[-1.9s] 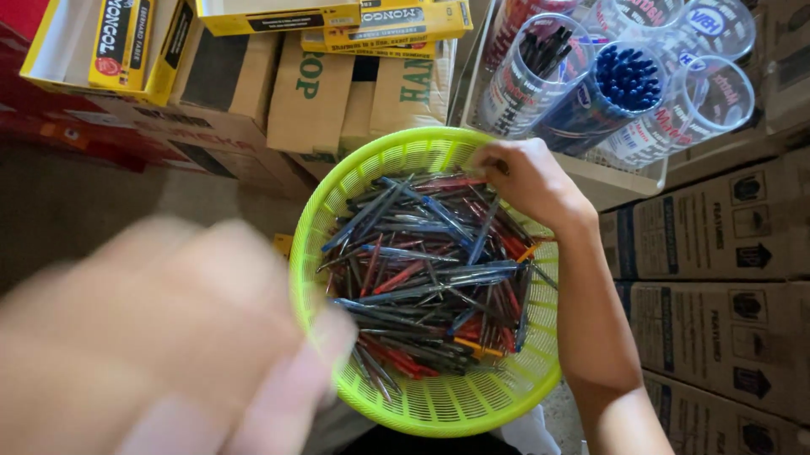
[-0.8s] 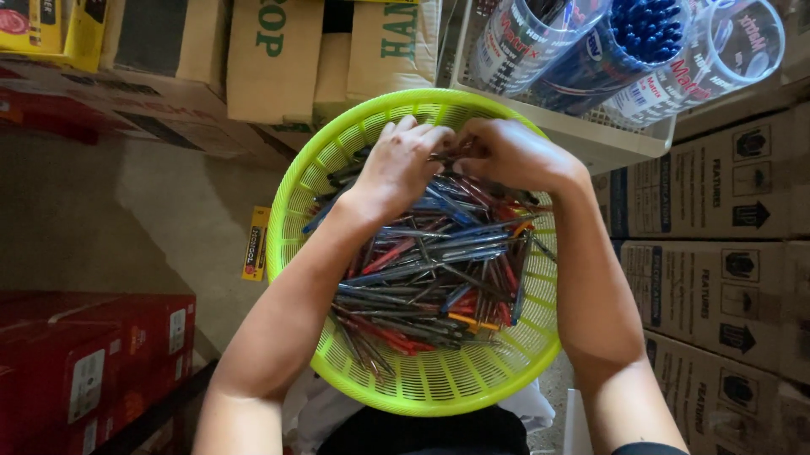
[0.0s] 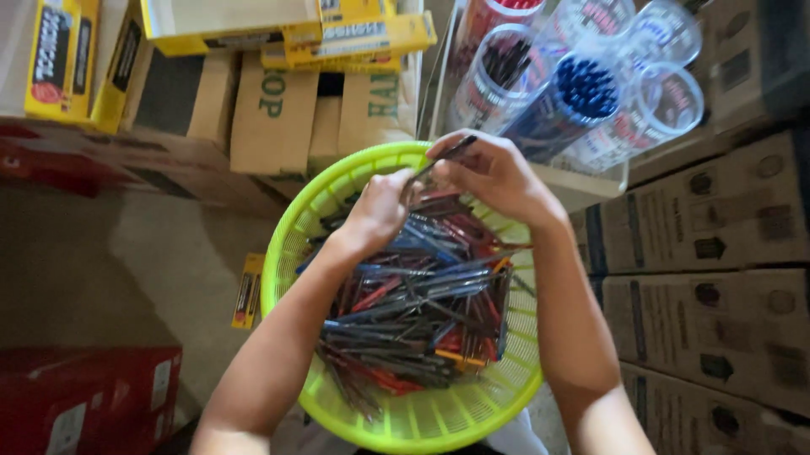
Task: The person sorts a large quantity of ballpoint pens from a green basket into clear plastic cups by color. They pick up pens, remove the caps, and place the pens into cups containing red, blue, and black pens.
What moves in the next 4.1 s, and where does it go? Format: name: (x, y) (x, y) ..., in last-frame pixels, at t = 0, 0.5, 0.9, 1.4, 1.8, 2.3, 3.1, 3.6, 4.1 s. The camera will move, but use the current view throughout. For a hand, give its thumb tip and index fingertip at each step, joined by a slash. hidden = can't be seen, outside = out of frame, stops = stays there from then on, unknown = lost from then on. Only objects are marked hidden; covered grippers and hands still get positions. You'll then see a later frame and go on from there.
black ballpoint pen: (440, 158) (524, 96) (585, 57) hidden hidden hidden hidden hidden hidden
left hand: (413, 187)/(418, 184) (432, 169)/(436, 146) (470, 141)/(484, 98) (483, 135)/(509, 75) (480, 140)/(510, 75) (474, 131)/(509, 70) (403, 218)/(402, 220) (394, 212)/(396, 214) (405, 200)/(404, 202)
right hand: (441, 174)/(431, 160) (503, 109)/(503, 93) (595, 73)/(602, 51) (532, 79)/(551, 49) (525, 78)/(539, 50) (526, 75)/(535, 53) (430, 219)/(425, 214) (425, 250)/(425, 252) (419, 265)/(435, 262)

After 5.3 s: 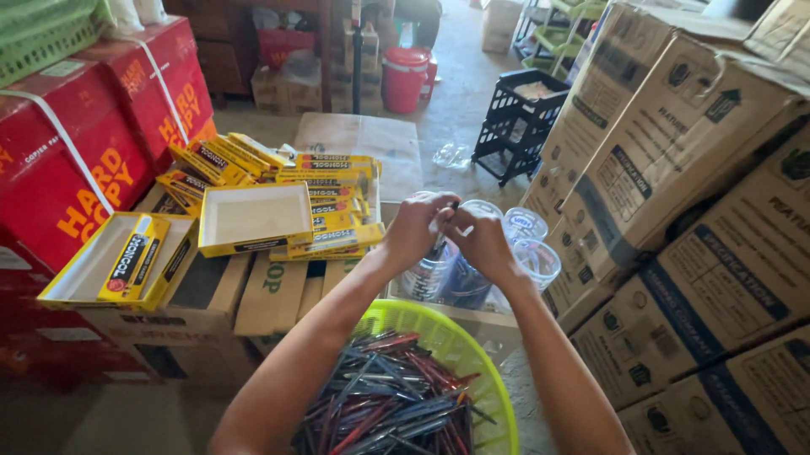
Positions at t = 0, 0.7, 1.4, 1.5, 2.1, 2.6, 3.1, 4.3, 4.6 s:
black ballpoint pen: (444, 227) (436, 251) hidden hidden hidden hidden hidden hidden hidden
black ballpoint pen: hidden hidden hidden hidden hidden hidden (432, 380) (435, 369) (450, 326)
left hand: (447, 212)/(456, 199) (433, 244)/(437, 243) (424, 263)/(429, 259) (416, 285)/(420, 280) (382, 372)/(388, 363) (420, 420)/(418, 421) (418, 390)/(421, 388) (429, 382)/(427, 372) (436, 346)/(440, 330)
right hand: (443, 227)/(449, 220) (440, 256)/(443, 256) (429, 265)/(430, 260) (420, 288)/(420, 281) (406, 378)/(403, 371) outside (431, 391)/(429, 377) (437, 378)/(439, 365) (447, 336)/(453, 319)

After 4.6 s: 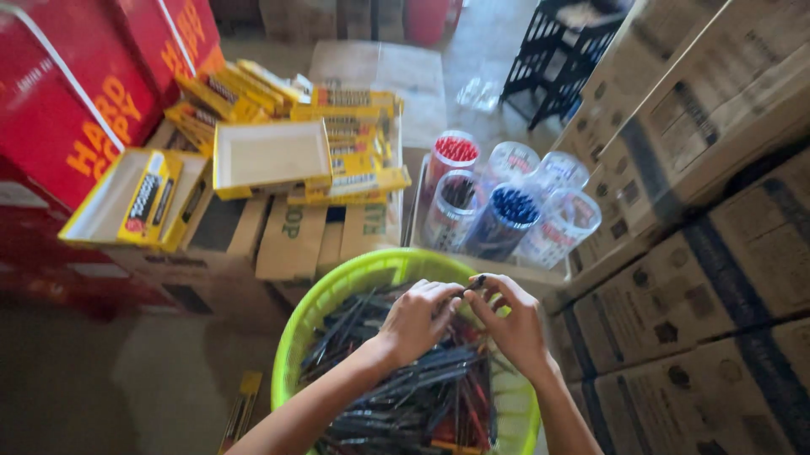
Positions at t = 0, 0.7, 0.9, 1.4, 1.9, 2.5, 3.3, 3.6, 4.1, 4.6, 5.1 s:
black ballpoint pen: (471, 286) (482, 203) hidden hidden hidden hidden hidden hidden hidden hidden hidden
black ballpoint pen: hidden hidden hidden hidden hidden hidden hidden (415, 309) (434, 271) (482, 200) hidden
left hand: (456, 304)/(460, 289) (468, 226)/(491, 189) (460, 230)/(477, 192) (451, 238)/(470, 206) (438, 238)/(451, 219) (406, 294)/(403, 290) (398, 311)/(393, 312) (404, 311)/(402, 310) (417, 287)/(420, 279) (461, 215)/(476, 193) (453, 232)/(469, 207)
right hand: (468, 295)/(475, 279) (480, 205)/(484, 190) (472, 213)/(475, 201) (466, 222)/(470, 213) (465, 224)/(467, 218) (413, 293)/(415, 285) (422, 328)/(421, 314) (413, 317)/(416, 302) (448, 262)/(447, 255) (484, 202)/(487, 190) (471, 215)/(470, 212)

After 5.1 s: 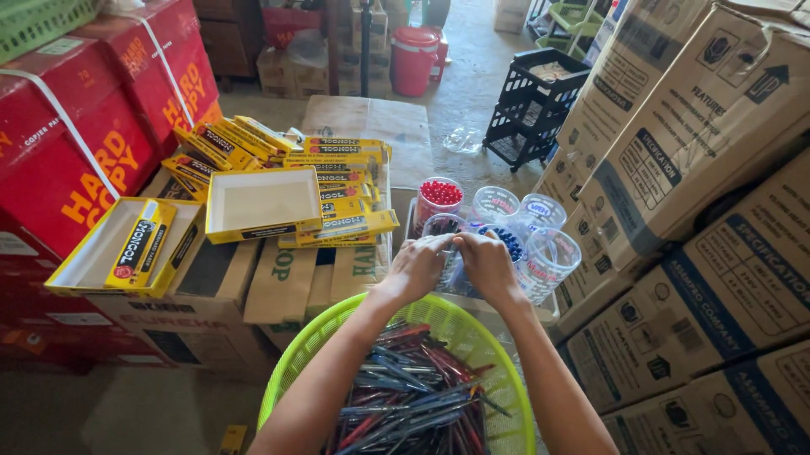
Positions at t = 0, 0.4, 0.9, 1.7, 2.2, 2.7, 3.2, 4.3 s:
black ballpoint pen: hidden hidden hidden hidden hidden (415, 314) (416, 310) (454, 251)
left hand: (441, 257)/(455, 233) (439, 261)/(451, 240) (429, 263)/(437, 242) (378, 339)/(379, 339) (386, 346)/(380, 338) (395, 332)/(406, 330) (406, 336)/(417, 338) (431, 277)/(443, 241)
right hand: (457, 241)/(456, 238) (455, 243)/(452, 241) (446, 250)/(445, 242) (409, 345)/(404, 337) (411, 343)/(412, 334) (409, 314)/(407, 288) (413, 316)/(411, 301) (455, 258)/(458, 246)

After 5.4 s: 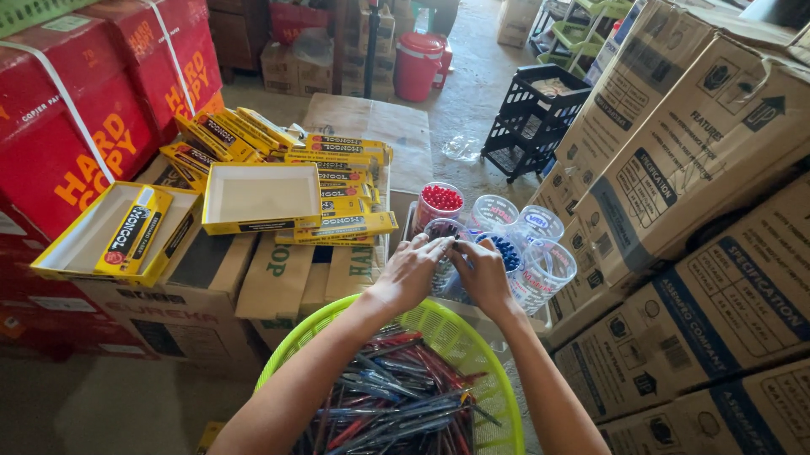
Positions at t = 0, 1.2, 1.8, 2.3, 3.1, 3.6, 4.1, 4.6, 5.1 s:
black ballpoint pen: hidden hidden hidden hidden (395, 311) (382, 301) (381, 301) (392, 320) (398, 320)
left hand: (426, 270)/(450, 236) (412, 268)/(434, 239) (377, 315)/(378, 315) (363, 334)/(365, 336) (375, 327)/(380, 311) (371, 294)/(373, 288) (380, 306)/(385, 302) (391, 321)/(400, 317) (398, 329)/(407, 329)
right hand: (451, 254)/(451, 245) (447, 242)/(446, 239) (393, 315)/(389, 307) (390, 328)/(385, 318) (423, 298)/(426, 297) (403, 321)/(403, 315) (396, 328)/(396, 326) (401, 316)/(398, 308) (399, 320)/(404, 310)

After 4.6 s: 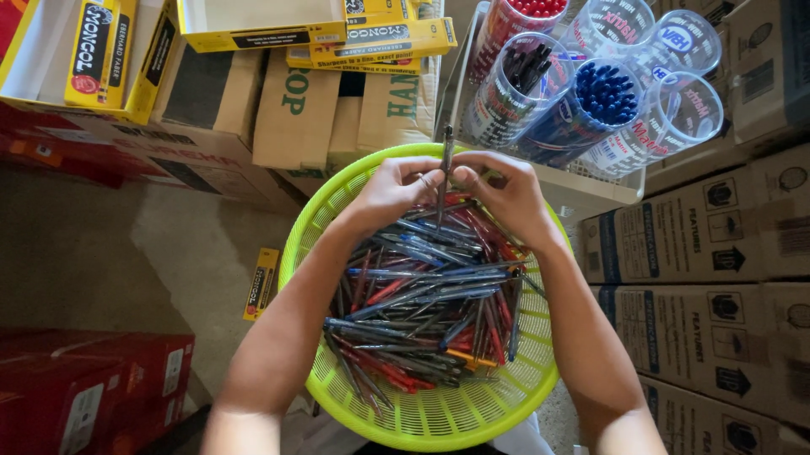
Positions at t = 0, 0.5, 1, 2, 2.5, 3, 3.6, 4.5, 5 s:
black ballpoint pen: (444, 177) (453, 178) (531, 111) hidden hidden hidden hidden hidden hidden
left hand: (443, 178)/(454, 172) (451, 189)/(463, 188) (526, 133)/(542, 94) (513, 107)/(545, 68) (496, 129)/(510, 107) (421, 190)/(420, 190) (394, 193)/(404, 193) (427, 174)/(427, 165) (431, 174)/(432, 171)
right hand: (458, 175)/(454, 161) (456, 179)/(462, 165) (548, 114)/(563, 84) (541, 85)/(540, 75) (513, 116)/(514, 104) (445, 197)/(443, 183) (447, 212)/(440, 202) (429, 218)/(425, 208) (431, 217)/(425, 206)

